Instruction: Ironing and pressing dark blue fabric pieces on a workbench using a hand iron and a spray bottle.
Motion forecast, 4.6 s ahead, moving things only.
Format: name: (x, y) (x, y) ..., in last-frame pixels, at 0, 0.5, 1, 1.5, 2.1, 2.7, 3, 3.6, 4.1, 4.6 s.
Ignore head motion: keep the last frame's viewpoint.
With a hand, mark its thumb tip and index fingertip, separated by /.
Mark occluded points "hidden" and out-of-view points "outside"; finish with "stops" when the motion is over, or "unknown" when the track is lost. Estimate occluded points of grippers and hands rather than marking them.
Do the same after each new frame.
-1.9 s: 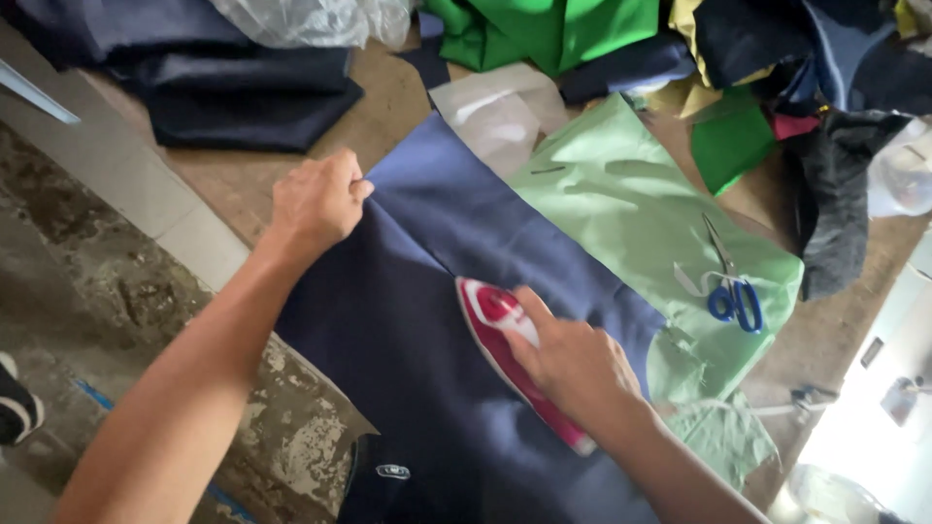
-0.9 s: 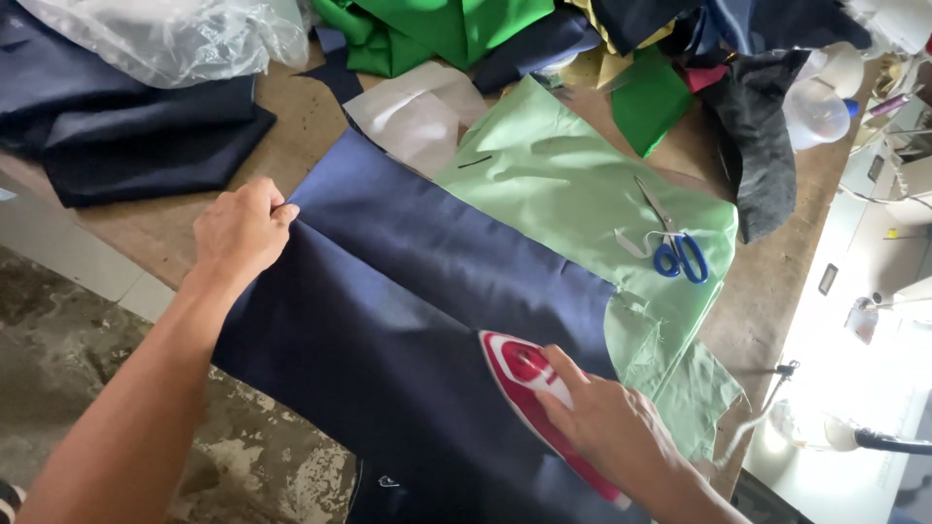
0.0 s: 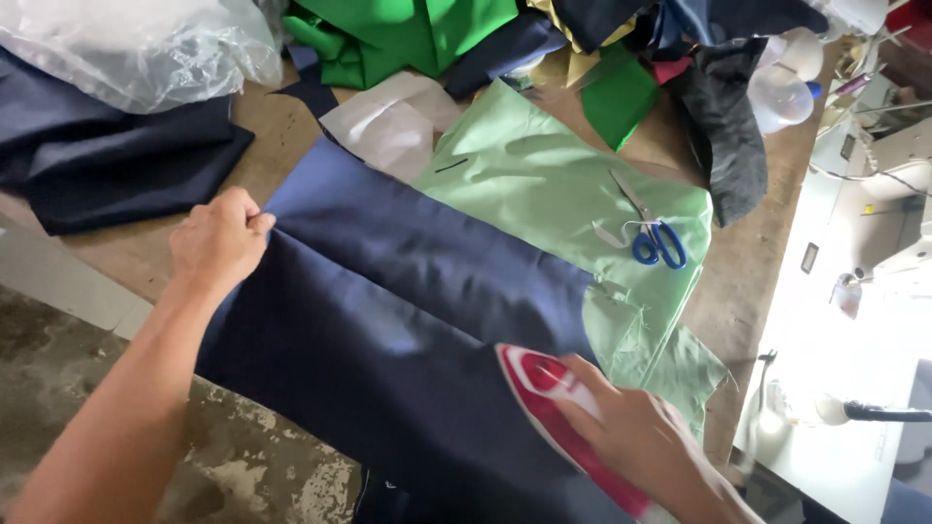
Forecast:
pink and white iron: (571, 419) (499, 368) (577, 415) (634, 444) (563, 301) (648, 430) (632, 405) (485, 365) (522, 438) (499, 425)
dark blue fabric piece: (408, 335) (399, 322) (407, 328) (407, 328) (407, 328) (418, 346) (417, 343) (404, 339) (394, 348) (381, 340)
left hand: (262, 217)/(249, 230) (248, 216)/(235, 215) (512, 417)/(508, 335) (517, 425)/(514, 344) (582, 514)/(595, 502) (592, 517)/(591, 513) (585, 497)/(586, 499) outside/(571, 518) outside outside
right hand: (559, 402)/(566, 365) (485, 338)/(485, 327) (571, 392)/(571, 363) (641, 440)/(640, 436) (556, 239)/(557, 236) (646, 392)/(637, 374) (648, 376)/(632, 353) (460, 328)/(466, 309) (490, 445)/(484, 402) (460, 423)/(459, 388)

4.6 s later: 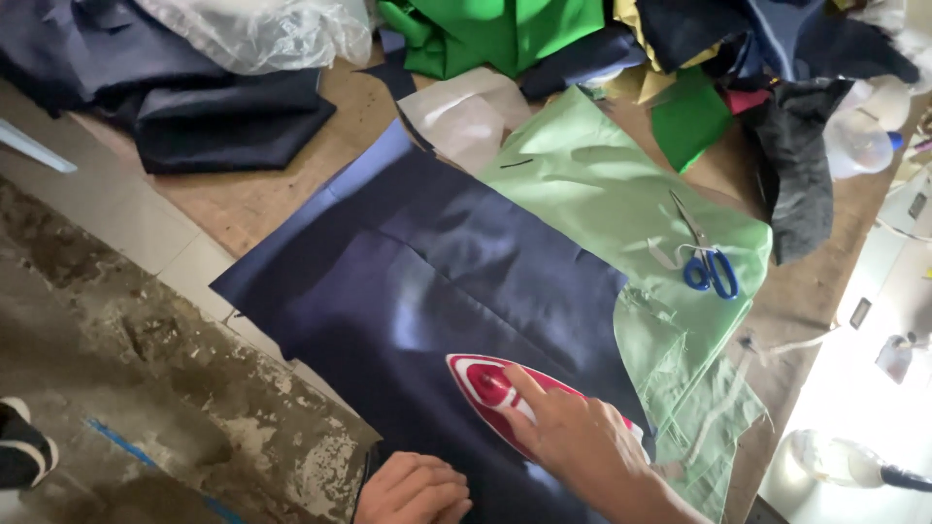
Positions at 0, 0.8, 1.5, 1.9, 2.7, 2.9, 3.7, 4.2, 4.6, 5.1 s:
pink and white iron: (536, 408) (598, 428) (506, 327) (499, 318) (511, 306) (575, 373) (697, 492) (540, 357) (503, 330) (544, 367)
left hand: (478, 494)/(466, 491) (388, 243)/(372, 217) (340, 182)/(320, 190) (340, 183)/(317, 190) (419, 232)/(421, 203) (506, 293)/(496, 253) (502, 294)/(484, 232) (342, 191)/(317, 182) (332, 189)/(319, 187) (333, 185)/(308, 194)
right hand: (500, 398)/(500, 368) (596, 410)/(601, 377) (490, 293)/(494, 273) (474, 281)/(479, 266) (484, 273)/(488, 274) (550, 327)/(552, 319) (709, 480)/(701, 458) (528, 324)/(531, 314) (478, 292)/(486, 272) (538, 342)/(545, 322)

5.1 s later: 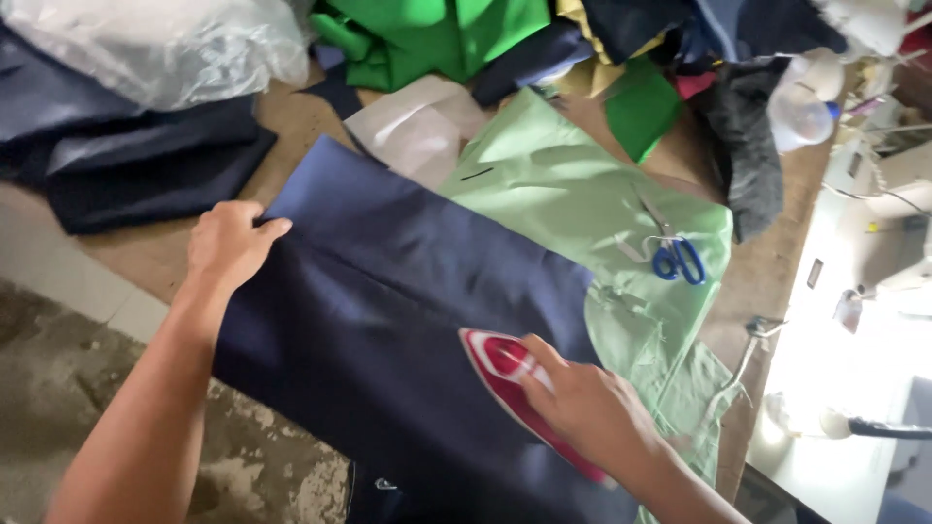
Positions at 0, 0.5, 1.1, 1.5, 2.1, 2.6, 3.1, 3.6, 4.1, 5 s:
pink and white iron: (532, 396) (560, 302) (630, 342) (660, 353) (643, 337) stops
dark blue fabric piece: (415, 332) (415, 337) (411, 334) (335, 251) (269, 318) (317, 228) (313, 106) (399, 290) (386, 265) (428, 327)
left hand: (284, 225)/(258, 238) (289, 227)/(267, 226) (278, 215)/(256, 227) (177, 109)/(103, 117) (379, 91)/outside (308, 427)/(200, 324) outside (463, 243)/(478, 221) (431, 374)/(455, 309) (340, 217)/(332, 218)
right hand: (522, 373)/(526, 347) (560, 241)/(558, 245) (637, 294)/(634, 301) (664, 305)/(654, 292) unknown

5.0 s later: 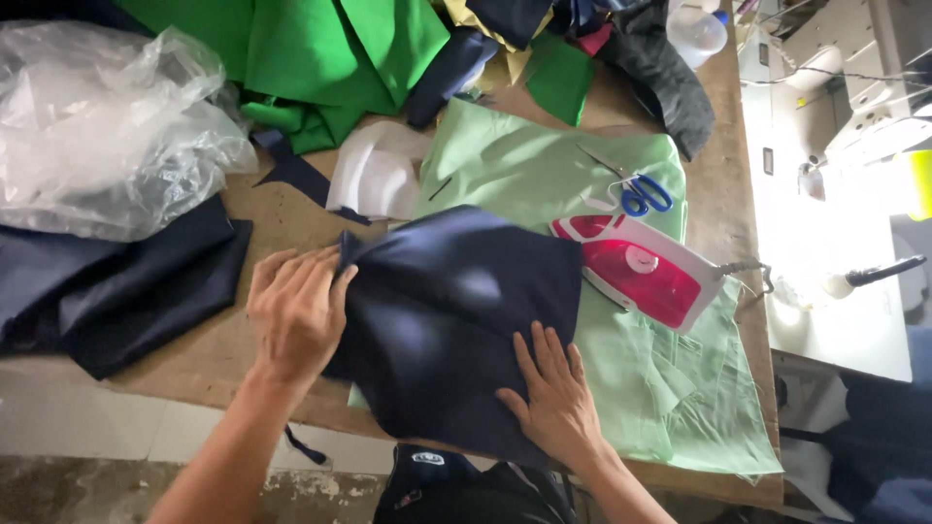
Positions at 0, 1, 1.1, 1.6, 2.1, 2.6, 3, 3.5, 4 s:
dark blue fabric piece: (454, 327) (433, 332) (433, 330) (403, 283) (360, 286) (376, 292) (376, 292) (383, 291) (392, 293)
left hand: (344, 260)/(336, 264) (474, 384)/(472, 321) (476, 385)/(473, 325) (513, 459)/(507, 413) (288, 505)/(268, 501) (495, 397)/(484, 329) (463, 389)/(449, 331) (423, 311)/(410, 321) (461, 384)/(454, 334)
right hand: (500, 389)/(516, 335) (559, 352)/(585, 334) (550, 344)/(557, 357) (514, 166)/(499, 164) (531, 332)/(530, 345) (533, 359)/(556, 328) (490, 401)/(511, 339) (451, 397)/(465, 336) (457, 398)/(468, 338)

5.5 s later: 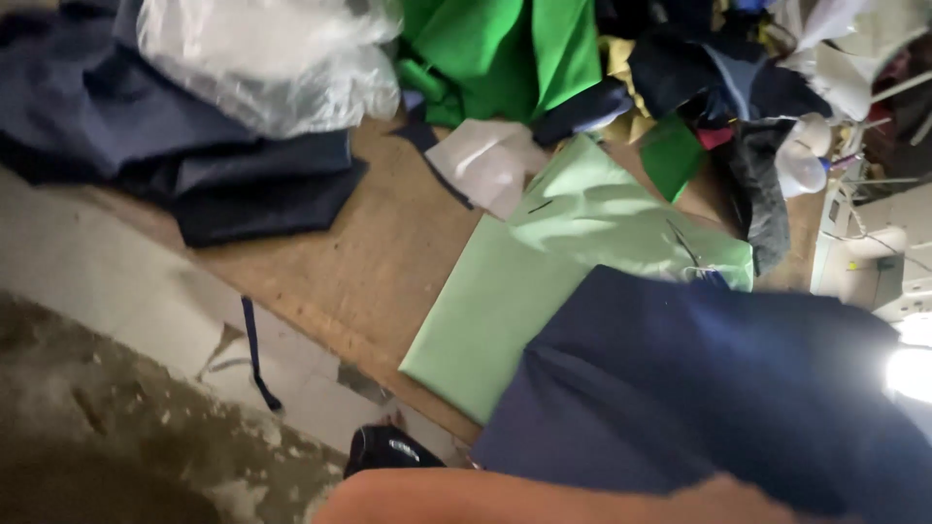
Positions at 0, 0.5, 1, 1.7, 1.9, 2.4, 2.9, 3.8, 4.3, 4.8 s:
dark blue fabric piece: (699, 393) (593, 410) (614, 415) (612, 430) (604, 428) (587, 428) (495, 336) (460, 297) (455, 288) (443, 278)
right hand: (519, 208)/(531, 157) (625, 290)/(647, 246) (671, 432)/(691, 403) (709, 443)/(696, 410) (666, 447)/(672, 420) (551, 459)/(542, 449) (493, 402)/(518, 418) (593, 390)/(601, 395) (574, 326)/(570, 338) (551, 323)/(550, 344)

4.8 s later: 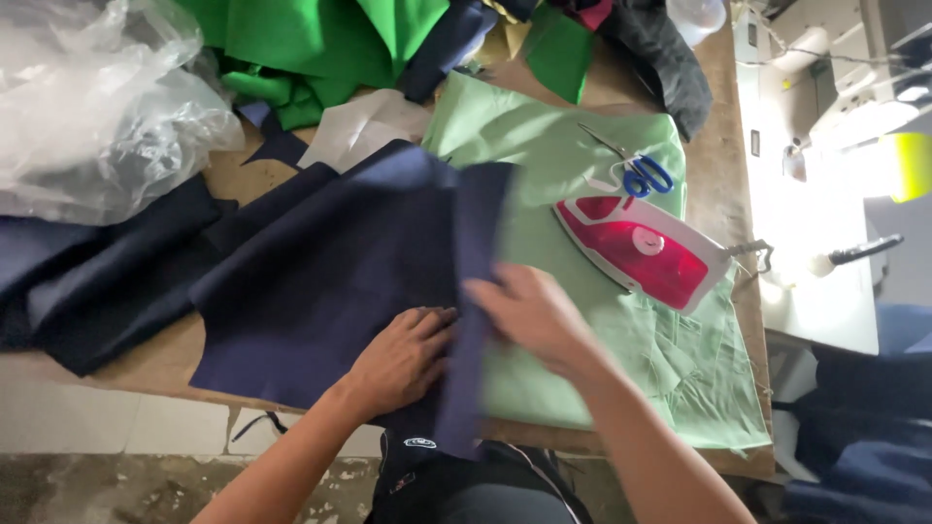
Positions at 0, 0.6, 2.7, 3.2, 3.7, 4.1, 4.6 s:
dark blue fabric piece: (357, 291) (400, 297) (414, 315) stops
clear spray bottle with black nozzle: hidden hidden hidden hidden (649, 373) (620, 394) (604, 384)
left hand: (445, 372)/(449, 345) (465, 375)/(468, 328) (598, 467)/(582, 400) unknown
right hand: (478, 291)/(487, 309) (557, 347)/(556, 356) (878, 297)/(844, 262) unknown

